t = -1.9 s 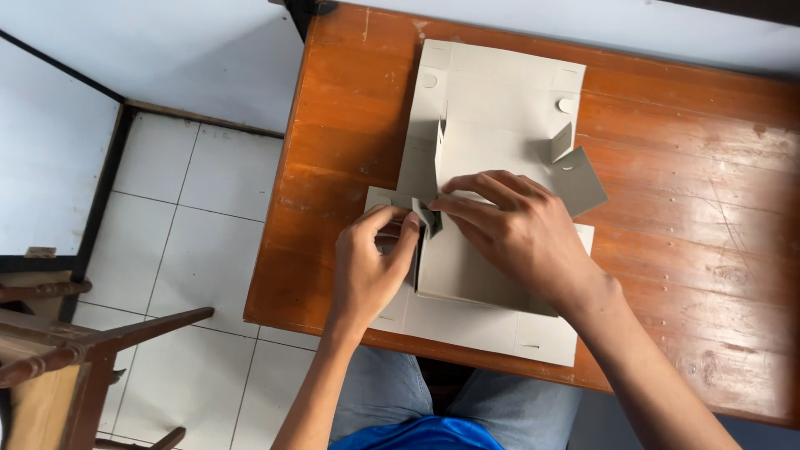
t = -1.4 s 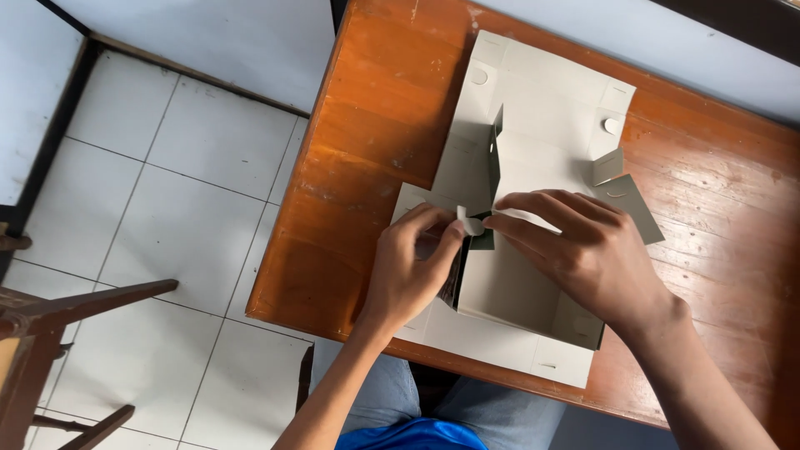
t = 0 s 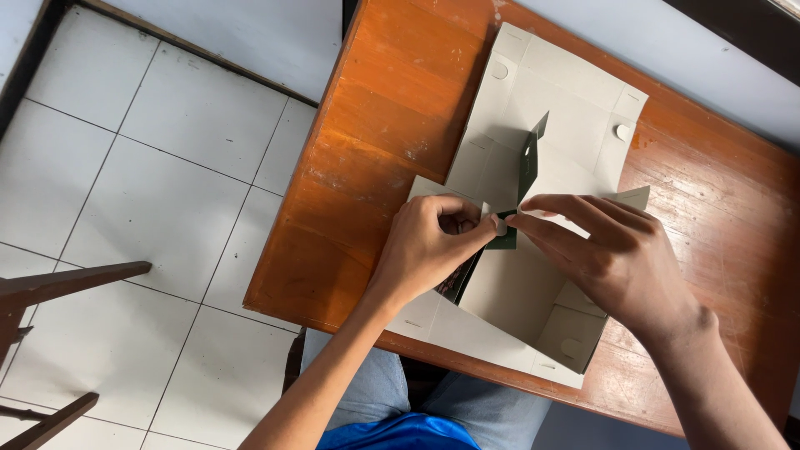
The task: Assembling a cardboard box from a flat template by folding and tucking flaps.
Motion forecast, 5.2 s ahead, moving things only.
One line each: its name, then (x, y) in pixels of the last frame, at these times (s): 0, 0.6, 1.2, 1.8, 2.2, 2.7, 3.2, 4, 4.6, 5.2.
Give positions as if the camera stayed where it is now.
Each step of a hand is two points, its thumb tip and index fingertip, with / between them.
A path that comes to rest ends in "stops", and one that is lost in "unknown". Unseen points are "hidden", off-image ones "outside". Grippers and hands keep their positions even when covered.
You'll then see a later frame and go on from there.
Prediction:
green printed folding cardboard box: (550, 256) (550, 254) (570, 255) (580, 267) (583, 265) (575, 273) (556, 278) (561, 236) (556, 233) (565, 247)
left hand: (497, 220)/(460, 249) (505, 222)/(467, 243) (515, 225)/(498, 238) (522, 234)/(502, 257) (528, 241)/(515, 254) (524, 263)/(515, 256) (519, 260)/(501, 273) (509, 231)/(482, 239) (505, 227)/(483, 236) (496, 289)/(469, 307)
right hand: (535, 220)/(514, 220) (535, 222)/(515, 222) (536, 245)/(530, 227) (497, 315)/(529, 257) (506, 322)/(529, 256) (500, 339)/(513, 266) (597, 321)/(618, 363) (628, 266)/(646, 321) (617, 262)/(633, 313) (609, 319)/(645, 369)

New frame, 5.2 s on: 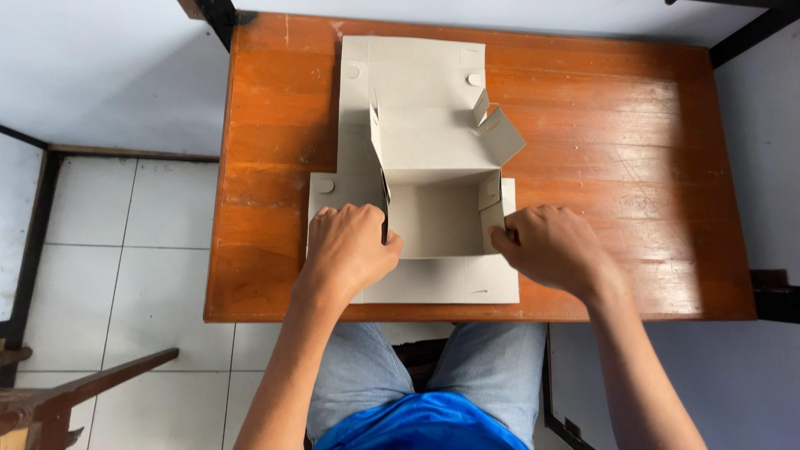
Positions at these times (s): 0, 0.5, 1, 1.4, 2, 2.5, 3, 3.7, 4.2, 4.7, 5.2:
green printed folding cardboard box: (440, 185) (443, 179) (442, 169) (445, 169) (450, 154) (449, 152) (450, 152) (451, 151) (453, 152) stops
left hand: (384, 234)/(368, 257) (340, 134)/(361, 173) (406, 133)/(383, 104) (413, 139)/(403, 122) (419, 112)/(377, 53) (385, 97)/(375, 51) (378, 93)/(372, 42) (377, 98)/(391, 56) (379, 93)/(386, 28) (383, 92)/(389, 17) (387, 92)/(403, 47)
right hand: (498, 230)/(533, 257) (533, 140)/(516, 165) (521, 115)/(507, 109) (495, 133)/(492, 141) (521, 105)/(526, 74) (531, 108)/(544, 51) (538, 101)/(543, 57) (546, 108)/(559, 48) (556, 104)/(568, 45) (547, 94)/(568, 57) (549, 95)/(572, 46)

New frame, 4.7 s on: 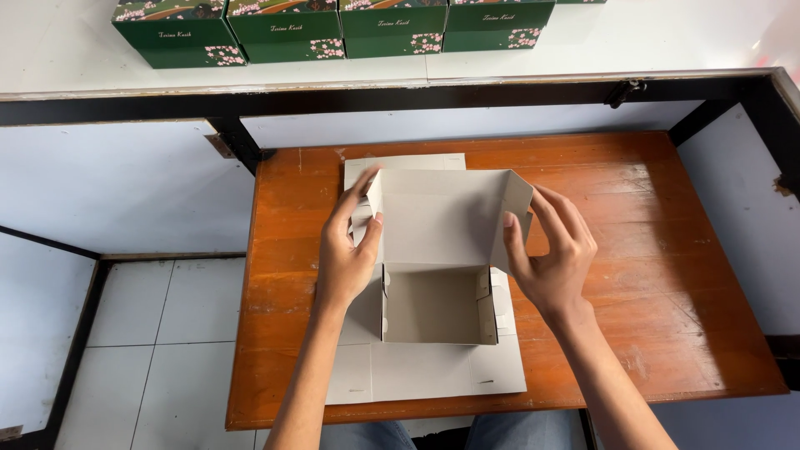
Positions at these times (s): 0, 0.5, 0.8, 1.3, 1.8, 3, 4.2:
green printed folding cardboard box: (439, 260) (439, 265) (439, 263) (436, 261) (438, 262) (448, 266) (469, 258)
left hand: (374, 219)/(373, 167) (377, 218)/(386, 186) (376, 216)/(387, 187) (367, 203)/(387, 195) (378, 216)/(376, 175) (429, 230)/(421, 213) (513, 247)/(472, 211)
right hand: (508, 210)/(518, 182) (511, 209)/(518, 176) (513, 203)/(517, 170) (493, 224)/(498, 186) (506, 222)/(519, 186) (515, 238)/(511, 215) (522, 237)/(506, 234)

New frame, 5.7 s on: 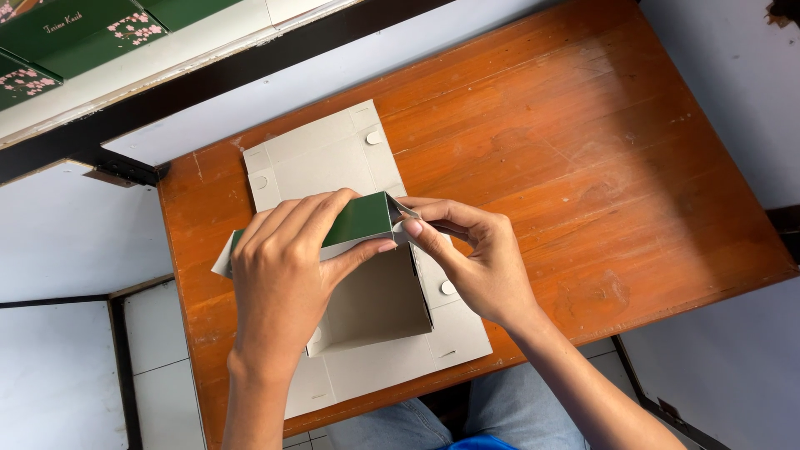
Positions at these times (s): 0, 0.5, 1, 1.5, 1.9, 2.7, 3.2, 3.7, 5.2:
green printed folding cardboard box: (356, 265) (357, 266) (356, 267) (357, 267) (355, 268) (346, 281) (299, 309) (269, 329) (288, 310)
left hand: (397, 244)/(351, 201) (402, 241)/(351, 206) (399, 239)/(349, 206) (402, 240)/(350, 204) (403, 238)/(347, 204) (296, 297)/(275, 253) (233, 310)/(223, 280) (204, 310)/(210, 290) (230, 301)/(234, 289)
right hand: (407, 224)/(396, 223) (405, 228)/(405, 222) (415, 225)/(396, 223) (407, 229)/(395, 229) (409, 234)/(415, 207) (411, 231)/(410, 243) (358, 283)/(373, 245) (240, 293)/(231, 255) (273, 299)/(269, 297)

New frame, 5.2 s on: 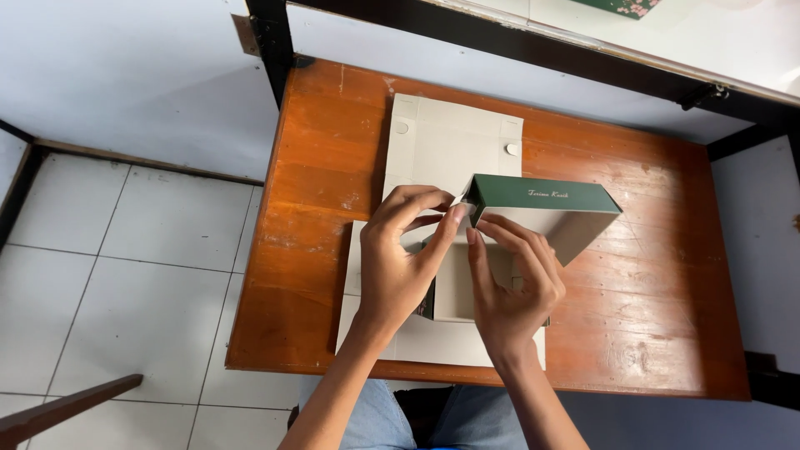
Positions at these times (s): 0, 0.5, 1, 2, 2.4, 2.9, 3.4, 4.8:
green printed folding cardboard box: (506, 244) (528, 249) (526, 247) (532, 245) (528, 245) (528, 238) (527, 248) (504, 276)
left hand: (462, 210)/(458, 202) (466, 213)/(460, 210) (472, 220)/(464, 218) (473, 232)/(463, 205) (477, 231)/(462, 207) (471, 217)/(478, 208) (458, 214)/(456, 233) (447, 314)/(453, 275)
right hand: (471, 228)/(477, 225) (472, 237)/(482, 223) (476, 235)/(481, 230) (476, 253)/(469, 227) (478, 225)/(475, 218) (482, 212)/(471, 210) (605, 267)/(657, 251) (551, 321)/(565, 281)

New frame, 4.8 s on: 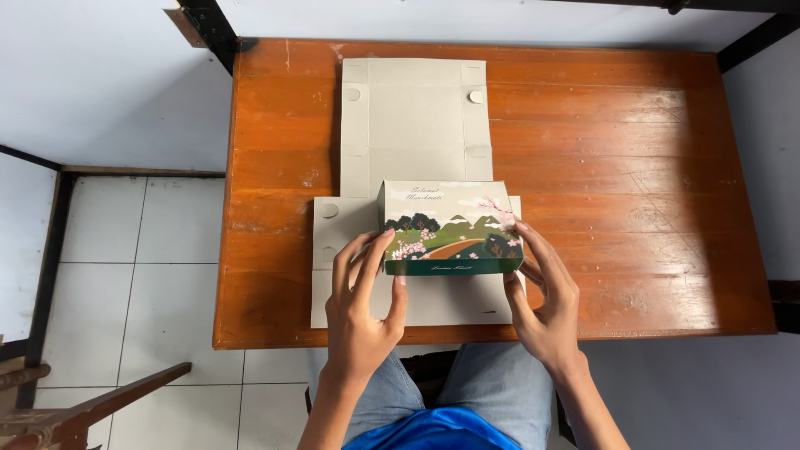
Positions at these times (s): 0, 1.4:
left hand: (395, 276)/(390, 235) (420, 224)/(388, 178)
right hand: (510, 271)/(519, 227) (489, 221)/(511, 172)

